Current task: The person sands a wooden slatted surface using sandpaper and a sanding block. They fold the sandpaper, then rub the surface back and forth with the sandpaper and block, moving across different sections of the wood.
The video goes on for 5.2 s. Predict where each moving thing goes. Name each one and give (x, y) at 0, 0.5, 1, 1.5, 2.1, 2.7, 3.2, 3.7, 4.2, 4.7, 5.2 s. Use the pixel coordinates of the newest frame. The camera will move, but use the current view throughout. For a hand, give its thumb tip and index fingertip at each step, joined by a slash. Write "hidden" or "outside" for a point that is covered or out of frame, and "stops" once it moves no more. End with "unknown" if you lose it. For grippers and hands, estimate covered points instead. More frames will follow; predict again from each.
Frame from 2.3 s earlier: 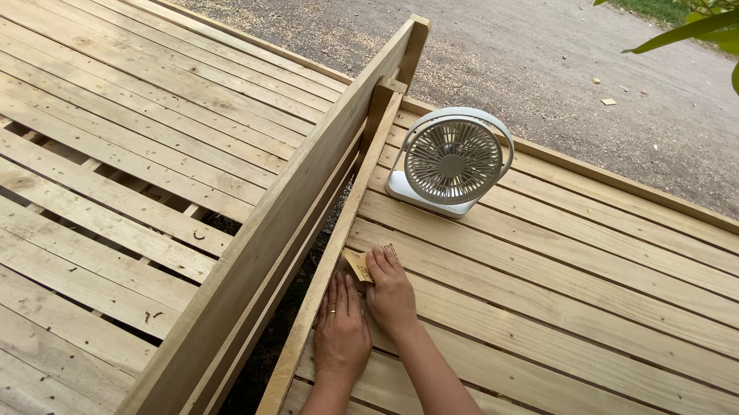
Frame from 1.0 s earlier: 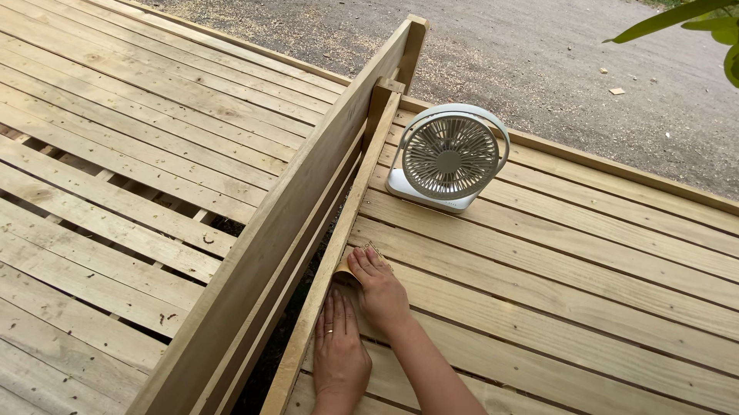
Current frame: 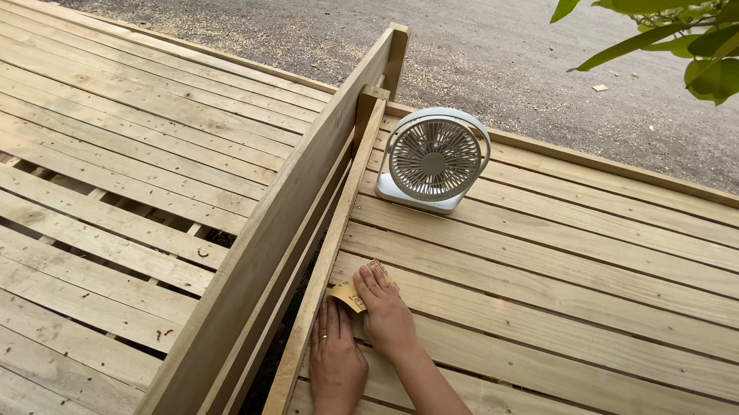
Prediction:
small sandpaper sheet, black with tan printed back: (360, 290) (354, 302) (355, 296) (355, 285) (381, 292) (474, 309) (498, 326) (494, 294) (488, 280) (488, 280) (489, 302)
left hand: (347, 337)/(336, 303) (356, 333)/(340, 303) (353, 334)/(338, 297) (352, 328)/(335, 297) (345, 340)/(334, 305) (342, 343)/(333, 307) (441, 336)/(436, 301) stops
right hand: (373, 306)/(359, 277) (362, 304)/(349, 278) (370, 310)/(357, 281) (363, 301)/(355, 273) (391, 309)/(389, 276) (477, 325)/(475, 297) (504, 343)/(500, 309) (491, 289)/(490, 296) (485, 276)/(484, 279) (486, 276)/(484, 276) (506, 302)/(491, 292)

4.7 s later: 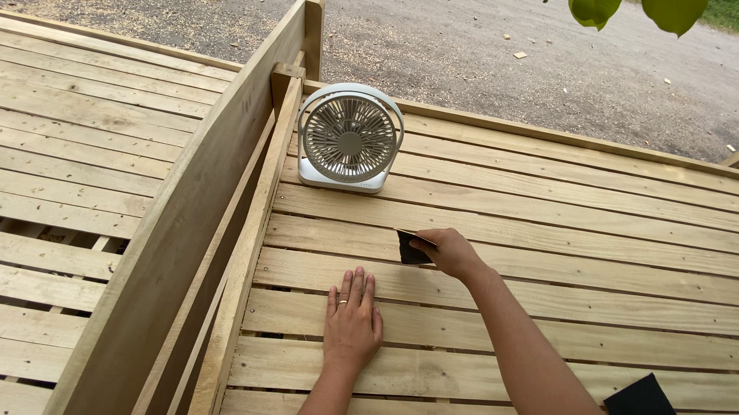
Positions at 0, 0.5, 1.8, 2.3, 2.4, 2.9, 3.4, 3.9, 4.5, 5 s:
small sandpaper sheet, black with tan printed back: (416, 248) (419, 268) (394, 277) (380, 280) (387, 276) (385, 271) (389, 279) (497, 283) (336, 253) (326, 254)
left hand: (374, 308)/(368, 275) (374, 308)/(368, 276) (332, 303)/(316, 269) (330, 301)/(310, 267) (330, 301)/(310, 266) (330, 301)/(310, 268) (315, 300)/(300, 269) (414, 323)/(404, 287) (285, 257)/(279, 236) (287, 245)/(284, 239)
right hand: (413, 244)/(412, 244) (434, 265)/(420, 258) (414, 274)/(402, 258) (402, 279)/(391, 263) (407, 277)/(397, 260) (405, 283)/(395, 260) (406, 284)/(398, 264) (488, 282)/(488, 278) (360, 260)/(353, 233) (351, 268)/(339, 242)

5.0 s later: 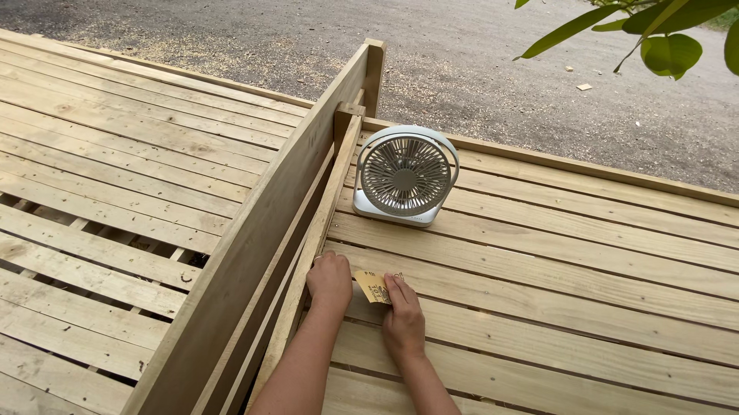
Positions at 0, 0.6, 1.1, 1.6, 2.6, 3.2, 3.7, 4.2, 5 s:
small sandpaper sheet, black with tan printed back: (375, 287) (378, 284) (338, 277) (345, 281) (358, 289) (361, 290) (363, 300) (362, 291) (368, 292)
left hand: (338, 274)/(335, 268) (345, 277)/(335, 269) (337, 323)/(323, 294) (330, 323)/(319, 287) (327, 325)/(322, 289) (328, 326)/(319, 290) (328, 323)/(319, 288) (332, 313)/(320, 281) (330, 323)/(326, 284)
right hand: (399, 304)/(389, 275) (400, 299)/(391, 269) (340, 290)/(334, 260) (336, 285)/(337, 261) (348, 291)/(345, 268) (331, 299)/(330, 276) (327, 304)/(324, 280) (332, 302)/(330, 280) (342, 303)/(344, 278)

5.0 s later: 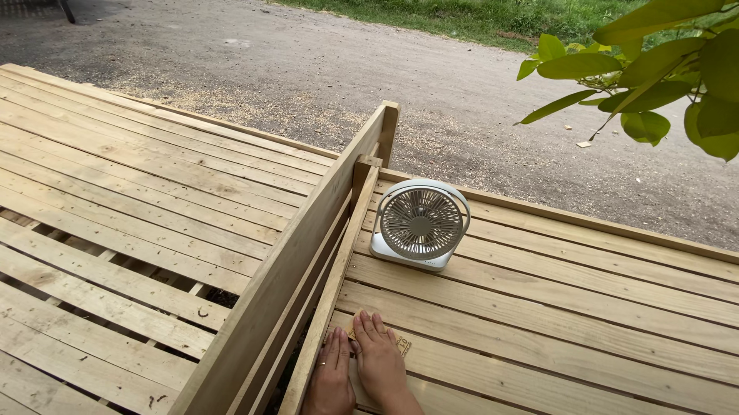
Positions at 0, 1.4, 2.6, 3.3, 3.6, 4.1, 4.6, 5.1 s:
small sandpaper sheet, black with tan printed back: (381, 337) (455, 367) (416, 383) (420, 366) (430, 370) (430, 382) (438, 390) (429, 388)
left hand: (344, 366)/(342, 327) outside/(402, 385) (355, 394)/(355, 403) (374, 386)/(361, 390) (367, 385)/(365, 386) (354, 399)/(357, 387) (340, 394)/(336, 385) (335, 394)/(342, 388)
right hand: (356, 347)/(358, 322) (480, 356)/(462, 352) (437, 372)/(421, 370) (443, 353)/(427, 350) (451, 360)/(434, 360) (452, 374)/(438, 368) (459, 387)/(445, 378) (450, 385)/(435, 377)

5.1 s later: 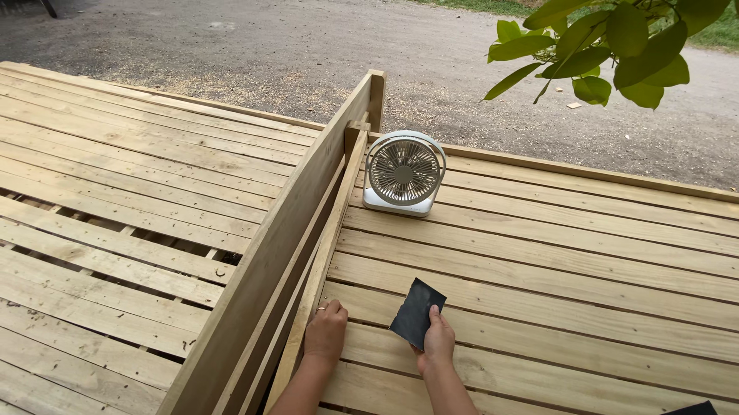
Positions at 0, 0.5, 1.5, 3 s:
small sandpaper sheet, black with tan printed back: (418, 312) (425, 312) (480, 313) (510, 328)
left hand: (338, 318)/(343, 313) (351, 315)/(349, 313) (339, 306)/(343, 283) (484, 401)/(478, 357)
right hand: (436, 307)/(424, 304) (444, 307)/(431, 305) (486, 307)/(484, 306) (524, 326)/(513, 323)

